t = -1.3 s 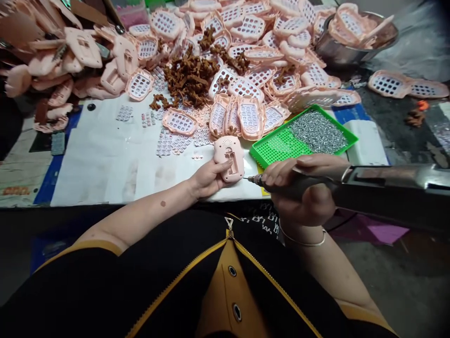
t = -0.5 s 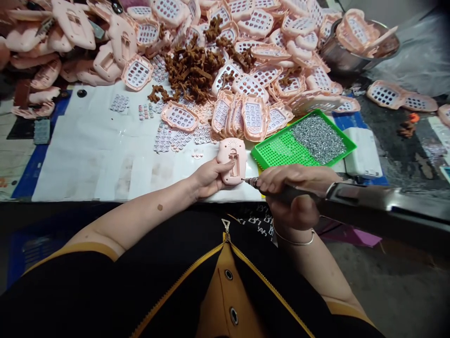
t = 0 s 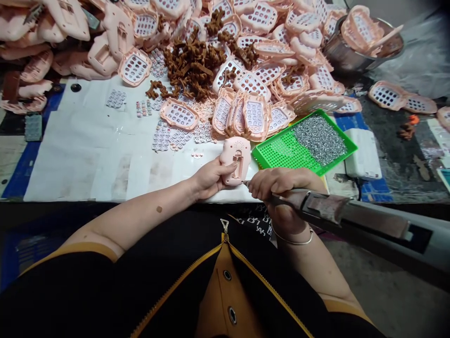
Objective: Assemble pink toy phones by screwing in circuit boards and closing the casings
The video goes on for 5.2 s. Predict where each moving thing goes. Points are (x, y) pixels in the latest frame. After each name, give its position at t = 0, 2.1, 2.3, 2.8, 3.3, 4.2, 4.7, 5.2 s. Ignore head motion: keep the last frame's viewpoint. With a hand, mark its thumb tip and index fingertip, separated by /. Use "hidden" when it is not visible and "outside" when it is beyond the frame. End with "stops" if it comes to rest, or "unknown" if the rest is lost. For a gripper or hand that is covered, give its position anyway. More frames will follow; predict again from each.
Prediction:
pink toy phone with brown antlers: (236, 161) (243, 169) (234, 173) (239, 180) (248, 186) (166, 192) (134, 207) hidden
electric screwdriver: (352, 221) (413, 207) (408, 200) (392, 199) (376, 193) (376, 193) (376, 193) hidden
left hand: (241, 165)/(241, 158) (247, 185)/(250, 165) (245, 179)/(243, 163) (236, 191)/(229, 175) (253, 199)/(253, 178) (160, 213)/(171, 181) (124, 213)/(138, 186) (16, 217)/(17, 215)
right hand: (274, 209)/(274, 196) (411, 215)/(369, 176) (407, 206)/(396, 168) (373, 200)/(376, 175) unknown

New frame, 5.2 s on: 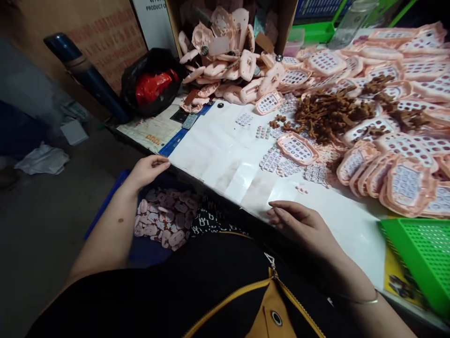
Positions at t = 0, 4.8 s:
small green circuit board: (190, 120) (201, 149)
left hand: (174, 165)/(168, 163) (208, 154)/(199, 141)
right hand: (276, 209)/(268, 206) outside

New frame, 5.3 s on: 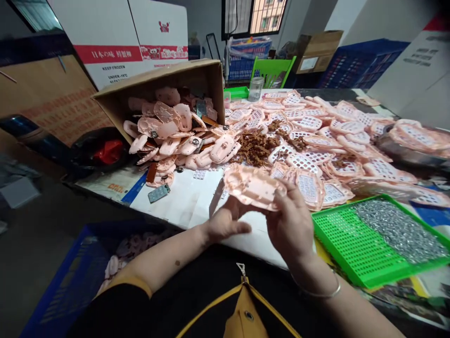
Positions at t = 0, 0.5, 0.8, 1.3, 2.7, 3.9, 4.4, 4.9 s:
pink phone back casing: (255, 187) (250, 268) (243, 273) (231, 269) (236, 239) (238, 238) (240, 240) (242, 241)
green and brown wired circuit board: (217, 198) (253, 220) (244, 222) (239, 227) (255, 305) hidden hidden hidden
small round black speaker: hidden hidden hidden (258, 228) (286, 231) (245, 220) stops
left hand: (259, 241)/(261, 193) (240, 244)/(285, 239) (232, 249)/(278, 247) (225, 234)/(260, 249) (239, 282)/(257, 214) (232, 225)/(252, 213) (233, 225)/(256, 222) (237, 228)/(260, 226)
right hand: (280, 185)/(275, 174) (271, 216)/(243, 226) (265, 218)/(242, 220) (265, 234)/(260, 220) (285, 234)/(286, 233) (250, 227)/(248, 219) (247, 230)/(242, 225) (251, 228)/(244, 222)

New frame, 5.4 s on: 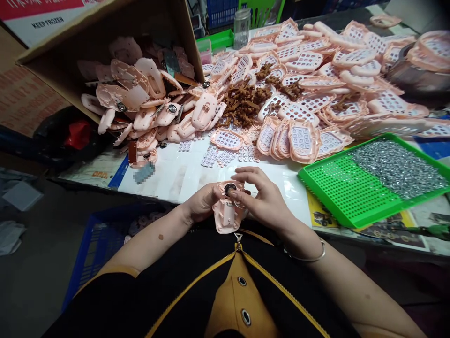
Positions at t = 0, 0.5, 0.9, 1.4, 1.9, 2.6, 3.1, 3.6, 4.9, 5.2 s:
pink phone back casing: (229, 207) (233, 215) (236, 219) (234, 217) (212, 186) (210, 188) (213, 190) (214, 193) (214, 203) (216, 206)
green and brown wired circuit board: hidden hidden hidden hidden (243, 200) (227, 198) (234, 182) (236, 182) (234, 182) (232, 185)
small round black speaker: (231, 190) (232, 192) (238, 197) (235, 197) (208, 171) (206, 173) (209, 174) (212, 176) (214, 185) (216, 188)
left hand: (217, 190)/(242, 192) (239, 200)/(245, 194) (240, 197)/(248, 197) (243, 205)/(246, 198) (217, 177)/(218, 170) (212, 169)/(214, 173) (216, 171)/(216, 173) (218, 174)/(220, 175) (214, 176)/(222, 185) (208, 176)/(225, 187)
right hand: (231, 192)/(232, 182) (237, 188)/(230, 191) (241, 199)/(232, 194) (240, 195)/(232, 195) (245, 200)/(238, 186) (239, 202)/(222, 195) (239, 191)/(219, 181) (246, 181)/(238, 178) (243, 188)/(236, 174) (241, 186)/(237, 182)

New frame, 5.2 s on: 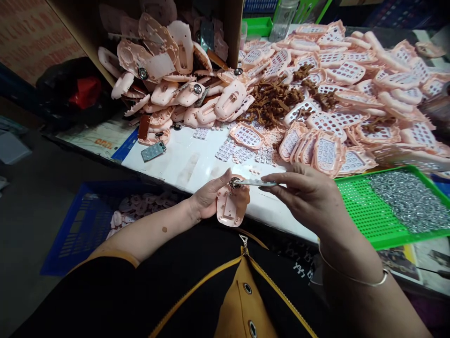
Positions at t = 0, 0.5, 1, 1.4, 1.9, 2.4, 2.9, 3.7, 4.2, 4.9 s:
pink phone back casing: (232, 201) (232, 210) (231, 203) (234, 201) (235, 201) (237, 201) (237, 199) (233, 200) stops
green and brown wired circuit board: (256, 183) (251, 183) (237, 206) (239, 206) (238, 205) (240, 204) (239, 203) (240, 202) (234, 202) (232, 207)
left hand: (232, 169)/(244, 183) (247, 193)/(249, 196) (242, 188)/(245, 187) (243, 186)/(247, 183) (244, 187)/(245, 182) (244, 189)/(246, 182) (242, 183)/(245, 180) (236, 185)/(244, 181) (238, 187)/(241, 185) (241, 191)/(247, 185)
right hand: (266, 186)/(262, 182) (259, 183)/(253, 181) (246, 219)/(236, 212) (247, 223)/(236, 214) (246, 223)/(235, 216) (247, 221)/(237, 214) (246, 218)/(238, 211) (243, 215)/(239, 202) (228, 224)/(228, 203) (223, 221)/(236, 185)

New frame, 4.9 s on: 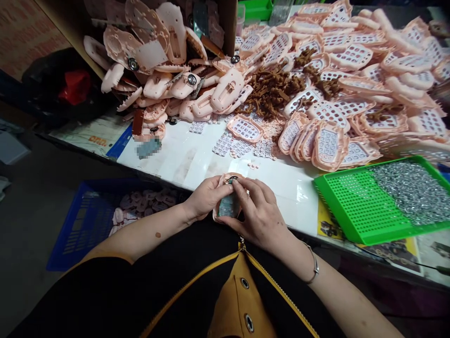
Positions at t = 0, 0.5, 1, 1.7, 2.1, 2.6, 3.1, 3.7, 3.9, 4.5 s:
pink phone back casing: (228, 198) (227, 198) (229, 197) (235, 187) (234, 184) (234, 183) (236, 184) (241, 186) (271, 194) (315, 207)
green and brown wired circuit board: (229, 203) (227, 200) (228, 200) (236, 186) (234, 185) (235, 183) (236, 185) (241, 187) (271, 194) (315, 208)
small round black speaker: (232, 180) hidden hidden hidden (239, 169) (239, 168) (242, 169) (249, 170) (283, 179) (325, 191)
left hand: (238, 186)/(245, 180) (239, 194)/(245, 182) (241, 194)/(245, 180) (250, 191)/(251, 174) (246, 184)/(246, 172) (246, 184)/(245, 173) (249, 185)/(248, 170) (253, 188)/(253, 178) (288, 199)/(288, 189) (338, 212)/(324, 198)
right hand: (220, 217)/(232, 180) (219, 213)/(230, 181) (220, 210)/(231, 179) (224, 204)/(241, 172) (238, 192)/(241, 163) (235, 190)/(239, 162) (237, 194)/(246, 162) (291, 202)/(327, 172) unknown

